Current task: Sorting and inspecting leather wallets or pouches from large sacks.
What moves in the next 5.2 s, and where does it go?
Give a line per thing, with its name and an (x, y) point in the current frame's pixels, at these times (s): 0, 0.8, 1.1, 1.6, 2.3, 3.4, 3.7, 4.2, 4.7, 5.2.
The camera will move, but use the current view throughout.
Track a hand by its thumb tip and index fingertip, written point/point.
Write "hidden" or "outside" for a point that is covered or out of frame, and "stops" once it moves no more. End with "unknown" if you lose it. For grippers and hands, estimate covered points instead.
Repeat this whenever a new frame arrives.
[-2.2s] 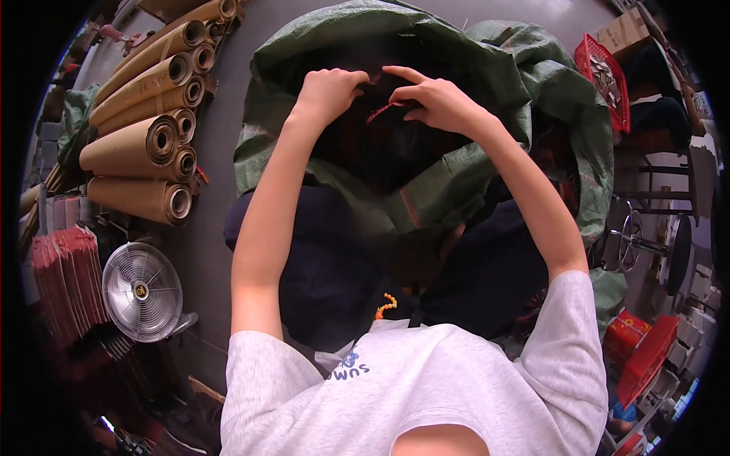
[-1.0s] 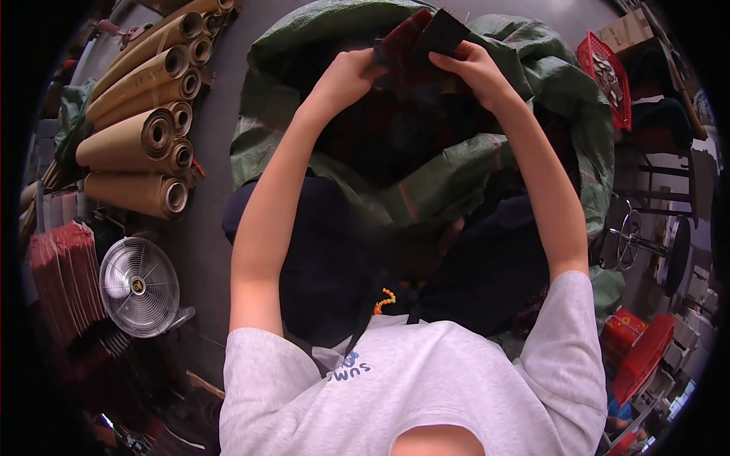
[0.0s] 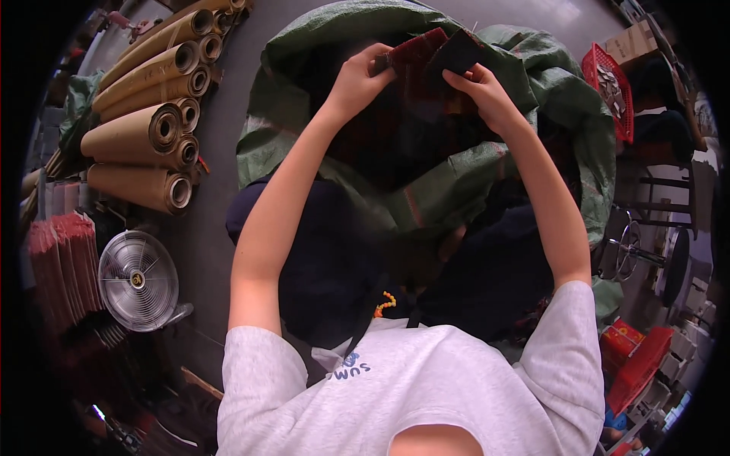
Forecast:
bunch of black and red leather pouches: (431, 62) (445, 58) (447, 61) (421, 69) (408, 85) (360, 68) (438, 69) hidden hidden hidden
left hand: (396, 71)/(398, 56) (375, 58)/(362, 38) (396, 65)/(397, 53) (376, 67)/(384, 60) (348, 53)/(355, 48) (326, 46)/(332, 44) (322, 61)/(315, 51) (367, 98)/(368, 84) (375, 109)/(377, 102) (381, 117)/(384, 109)
right hand: (445, 72)/(443, 67) (470, 56)/(460, 53) (459, 58)/(453, 58) (434, 71)/(427, 73) (425, 64)/(421, 73) (406, 72)/(415, 66) (450, 89)/(454, 51) (562, 201)/(558, 212) (568, 198)/(578, 214) (562, 186)/(574, 196)

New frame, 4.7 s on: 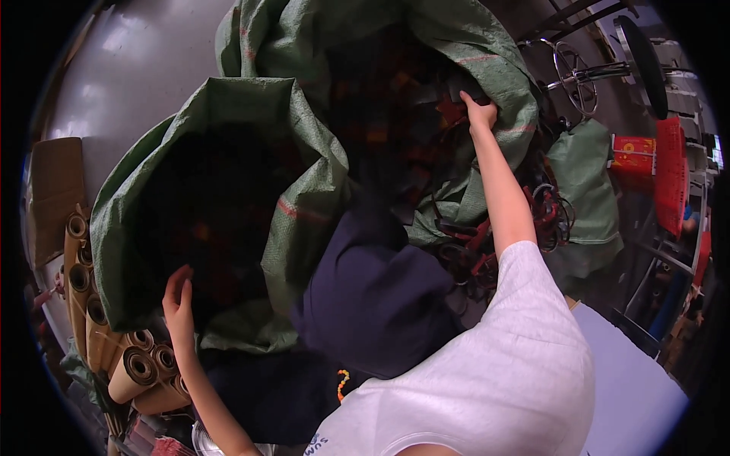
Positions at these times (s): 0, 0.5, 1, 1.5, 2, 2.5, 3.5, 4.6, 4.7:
bunch of black, red and yellow leather pouches: (461, 98) (460, 78) (417, 33) (132, 270) (142, 248) (149, 267) (140, 284) hidden hidden
left hand: (186, 282)/(185, 266) (191, 293)/(188, 277) (185, 290)/(172, 264) (157, 308)/(152, 270) (167, 288)/(156, 267) (140, 296)/(136, 254) (127, 291)/(123, 275) (136, 276)/(122, 262) (138, 280)/(126, 264)
right hand: (461, 93)/(488, 96) (444, 86)/(468, 81) (423, 51)/(424, 31) (140, 285)/(133, 250) (151, 261)/(150, 235) (158, 282)/(149, 253) (148, 291)/(137, 267) (166, 216)/(161, 173) (157, 198)/(148, 171)

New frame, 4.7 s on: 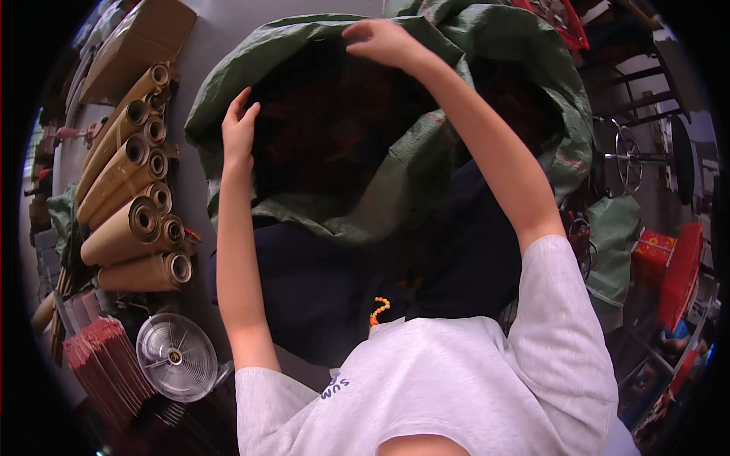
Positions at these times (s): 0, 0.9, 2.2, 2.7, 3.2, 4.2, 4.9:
bunch of dark red leather pouches: hidden hidden (552, 83) (316, 62) (303, 74) (318, 92) (326, 82)
left hand: (260, 99)/(252, 84) (297, 141)/(299, 133) (345, 125)/(352, 110) (306, 90)/(287, 75) (301, 95)/(292, 79) (281, 87)/(290, 79) (301, 98)/(291, 93)
right hand: (354, 47)/(352, 31) (497, 127)/(535, 138) (562, 91)/(563, 86) (344, 56)/(345, 44) (319, 78)/(317, 63) (343, 64)/(334, 65) (350, 56)/(354, 47)

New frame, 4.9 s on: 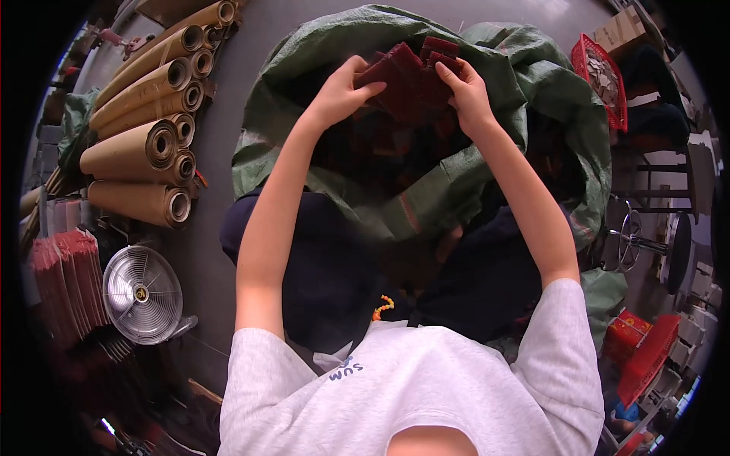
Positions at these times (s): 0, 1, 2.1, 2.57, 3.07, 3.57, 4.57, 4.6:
stack of maroon and black leather pouches: hidden hidden hidden hidden (533, 185) (576, 121) (405, 73) (405, 71)
left hand: (383, 84)/(373, 76) (392, 70)/(388, 67) (344, 81)/(333, 83) (375, 112)/(376, 104) (385, 124)/(387, 115) (431, 85)/(432, 67) (374, 61)/(370, 52) (367, 56)/(363, 51)
right hand: (439, 66)/(441, 60) (402, 66)/(401, 71) (508, 22)/(506, 21) (540, 169)/(546, 179) (526, 184)/(537, 194) (587, 119)/(586, 98) (432, 96)/(432, 54) (431, 95)/(431, 52)

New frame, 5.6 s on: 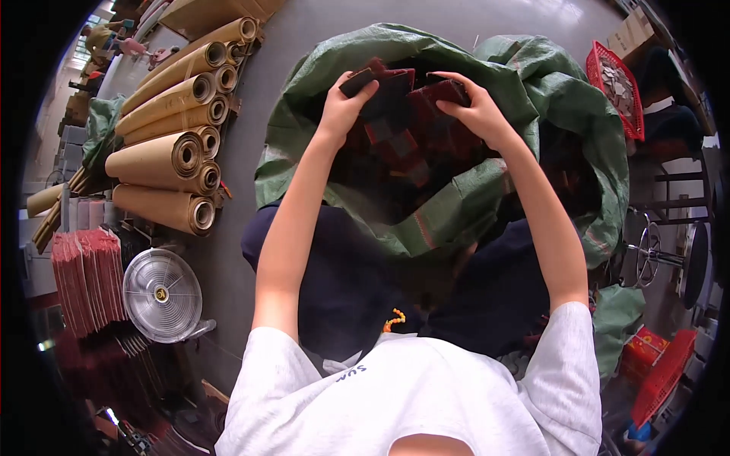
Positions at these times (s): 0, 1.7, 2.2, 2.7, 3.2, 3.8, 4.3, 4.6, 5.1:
stack of maroon and black leather pouches: (408, 98) (415, 94) (415, 97) (416, 101) (425, 99) (410, 101) (396, 86) (382, 66) (398, 85)
left hand: (378, 86)/(373, 84) (375, 89)/(367, 79) (394, 93)/(384, 78) (423, 123)/(402, 80) (398, 103)/(376, 72) (408, 110)/(405, 98) (392, 82)/(392, 81) (382, 66)/(382, 61) (393, 81)/(388, 79)
right hand: (439, 105)/(430, 76) (436, 115)/(429, 97) (428, 121)/(421, 102) (419, 104)/(417, 92) (428, 102)/(431, 90) (429, 113)/(424, 100) (423, 85)/(424, 89) (427, 67)/(429, 70) (430, 83)/(430, 84)

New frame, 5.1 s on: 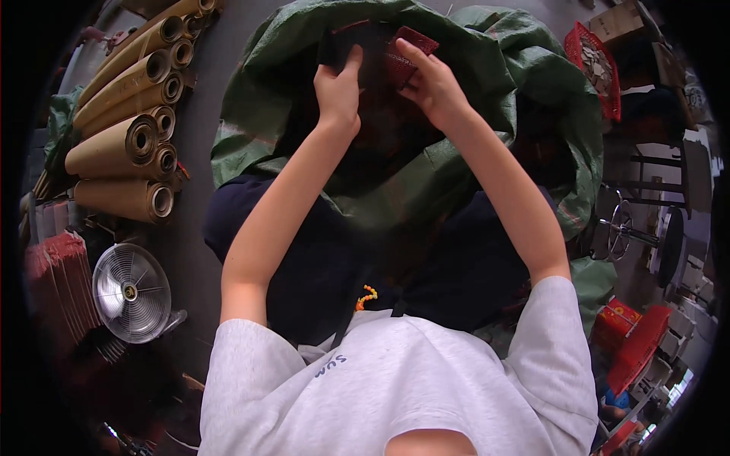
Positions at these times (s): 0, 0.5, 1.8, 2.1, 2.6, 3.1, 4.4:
stack of maroon and black leather pouches: (363, 50) (378, 72) (319, 72) (329, 56) (320, 63) hidden hidden
left hand: (357, 45)/(351, 44) (365, 79)/(354, 50) (313, 80)/(304, 57) (335, 83)/(325, 51) (338, 81)/(315, 55) (302, 55)/(302, 56) (310, 87)/(304, 89)
right hand: (399, 48)/(399, 49) (387, 91)/(387, 88) (429, 115)/(434, 105) (418, 93)/(421, 84) (417, 91)/(409, 54) (425, 93)/(422, 86) (552, 157)/(551, 161)

